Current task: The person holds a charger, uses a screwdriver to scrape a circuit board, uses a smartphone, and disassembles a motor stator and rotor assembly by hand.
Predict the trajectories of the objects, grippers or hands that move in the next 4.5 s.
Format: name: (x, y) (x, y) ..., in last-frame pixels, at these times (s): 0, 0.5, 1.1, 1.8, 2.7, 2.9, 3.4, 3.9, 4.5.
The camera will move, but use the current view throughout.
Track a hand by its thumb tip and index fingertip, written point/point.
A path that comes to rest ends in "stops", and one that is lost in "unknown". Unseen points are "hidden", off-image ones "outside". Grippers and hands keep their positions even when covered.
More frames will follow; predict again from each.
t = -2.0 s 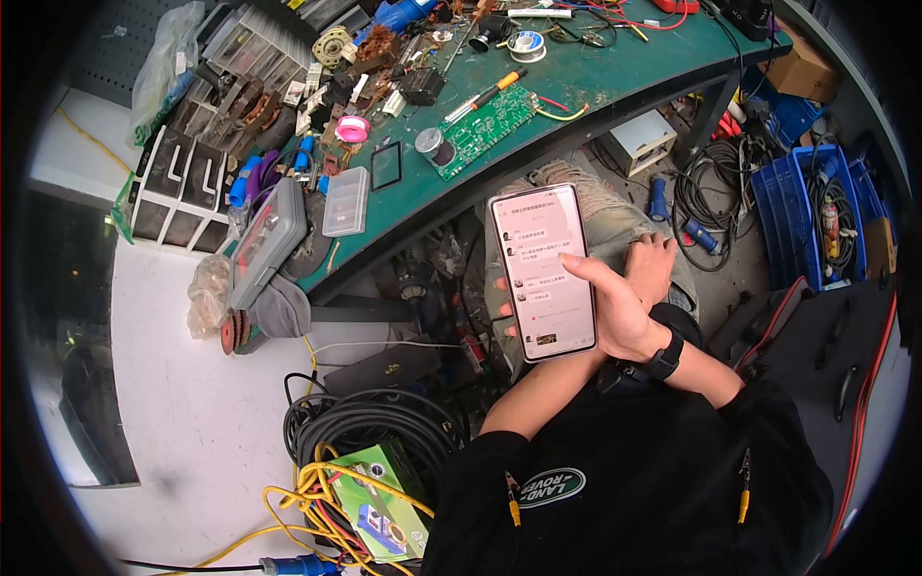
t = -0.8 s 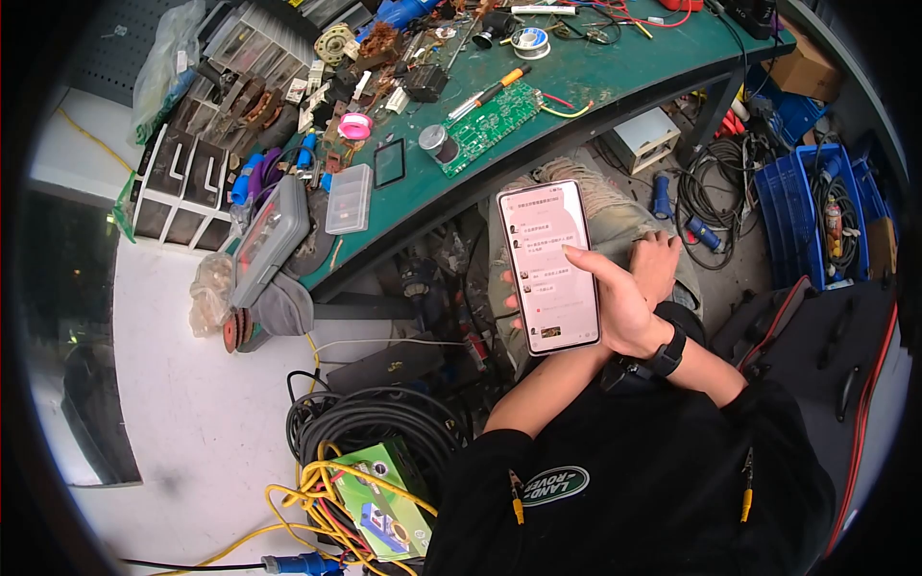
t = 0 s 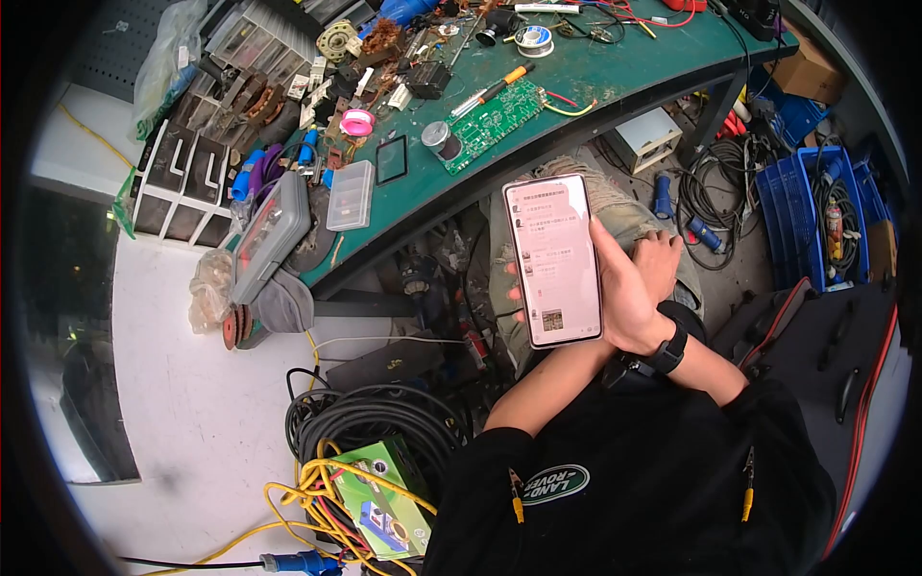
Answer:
right hand: (575, 246)/(523, 236) (574, 246)/(524, 241) (572, 262)/(526, 241) (573, 255)/(526, 241) (576, 281)/(529, 237) stops

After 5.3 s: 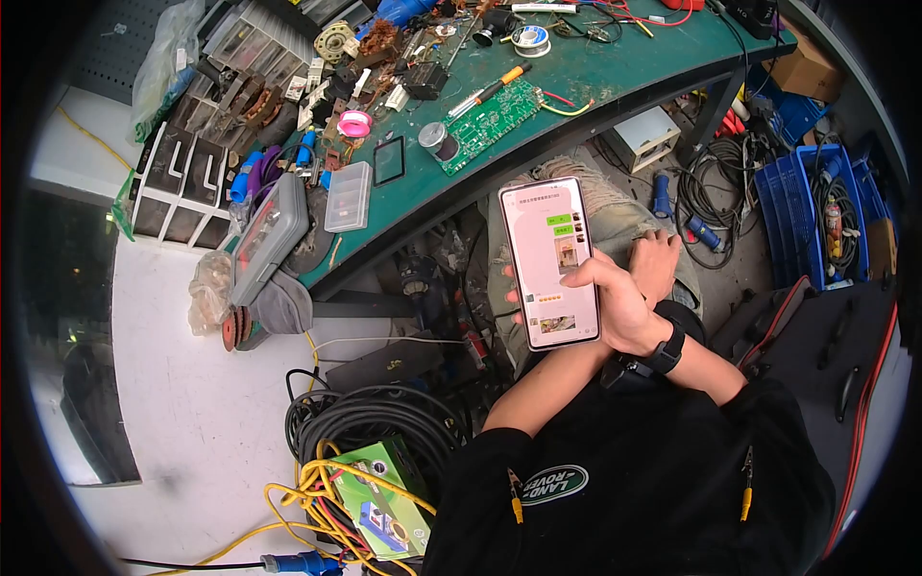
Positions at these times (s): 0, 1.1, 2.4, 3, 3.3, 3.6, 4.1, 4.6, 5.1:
right hand: (573, 282)/(525, 240) (582, 246)/(522, 240) (573, 270)/(521, 244) (574, 271)/(521, 243) (573, 273)/(520, 244) (573, 276)/(521, 244) (572, 276)/(521, 244) (572, 283)/(522, 243) (568, 256)/(518, 244)

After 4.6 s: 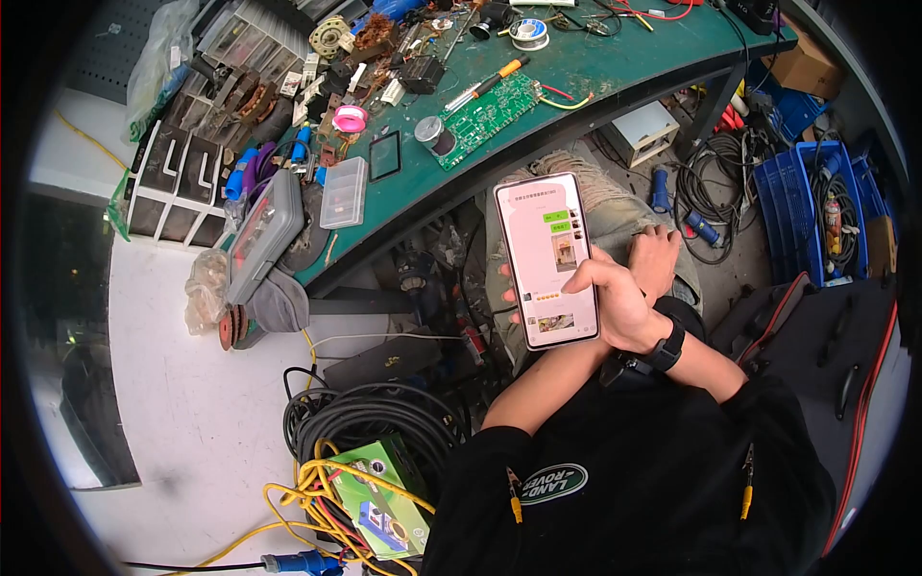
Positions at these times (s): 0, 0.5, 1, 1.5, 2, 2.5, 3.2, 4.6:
smartphone: (547, 262) (548, 261) (548, 262) (549, 264) (549, 264) (547, 262) (547, 261) (578, 253)
right hand: (573, 280)/(520, 239) (568, 252)/(517, 240) (569, 252)/(519, 241) (572, 280)/(520, 240) (558, 262)/(520, 243) (569, 241)/(517, 251) (571, 270)/(519, 248) (611, 185)/(564, 207)

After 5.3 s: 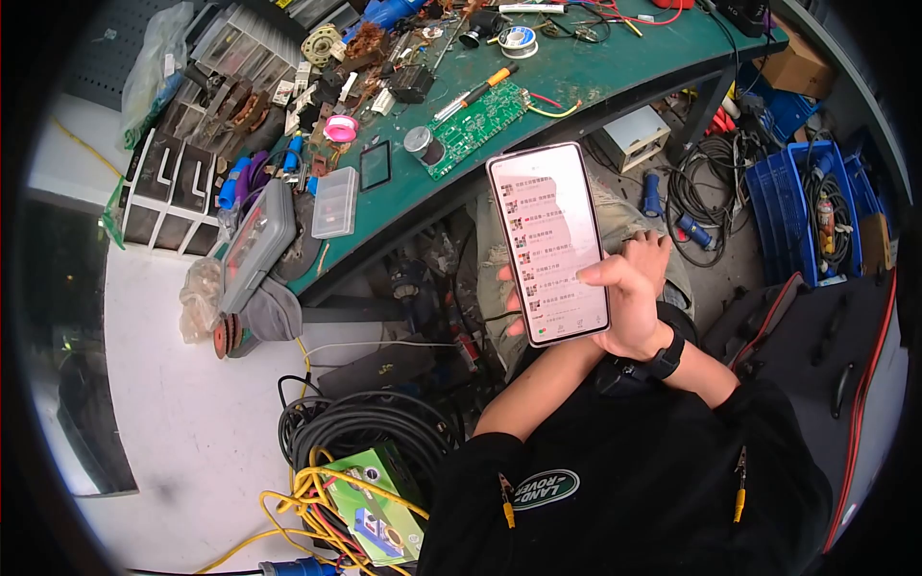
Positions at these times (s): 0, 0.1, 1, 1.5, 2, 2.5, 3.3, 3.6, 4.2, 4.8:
right hand: (590, 269)/(516, 242) (588, 284)/(518, 239) (582, 305)/(517, 246) (580, 260)/(515, 251) (577, 276)/(516, 250) stops

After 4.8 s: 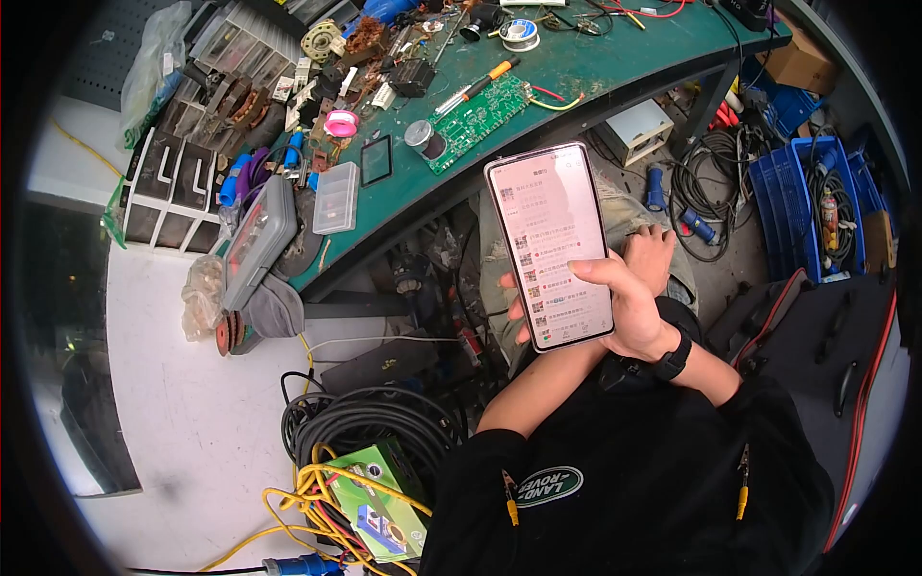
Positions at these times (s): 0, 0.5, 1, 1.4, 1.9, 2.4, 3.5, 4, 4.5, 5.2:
right hand: (582, 261)/(520, 245) (586, 293)/(521, 239) (581, 254)/(518, 245) (582, 289)/(523, 240) (579, 274)/(521, 240) (577, 277)/(521, 240) (579, 272)/(521, 242) (578, 263)/(520, 242) unknown

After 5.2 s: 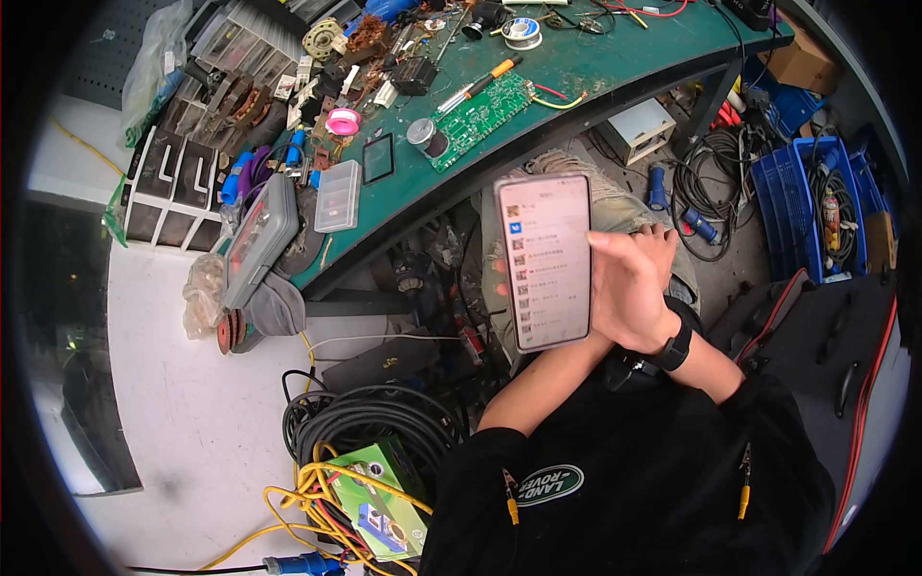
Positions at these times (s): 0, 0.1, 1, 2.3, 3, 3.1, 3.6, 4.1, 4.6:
smartphone: (546, 261) (559, 281) (554, 275) (529, 257) (524, 254) (524, 254) (524, 253) (539, 257) (559, 239)
right hand: (593, 233)/(525, 226) (596, 216)/(526, 233) (585, 219)/(527, 235) (557, 297)/(502, 245) (557, 279)/(503, 241) (555, 308)/(503, 243) (555, 270)/(504, 240) (588, 217)/(506, 259) (599, 202)/(527, 228)

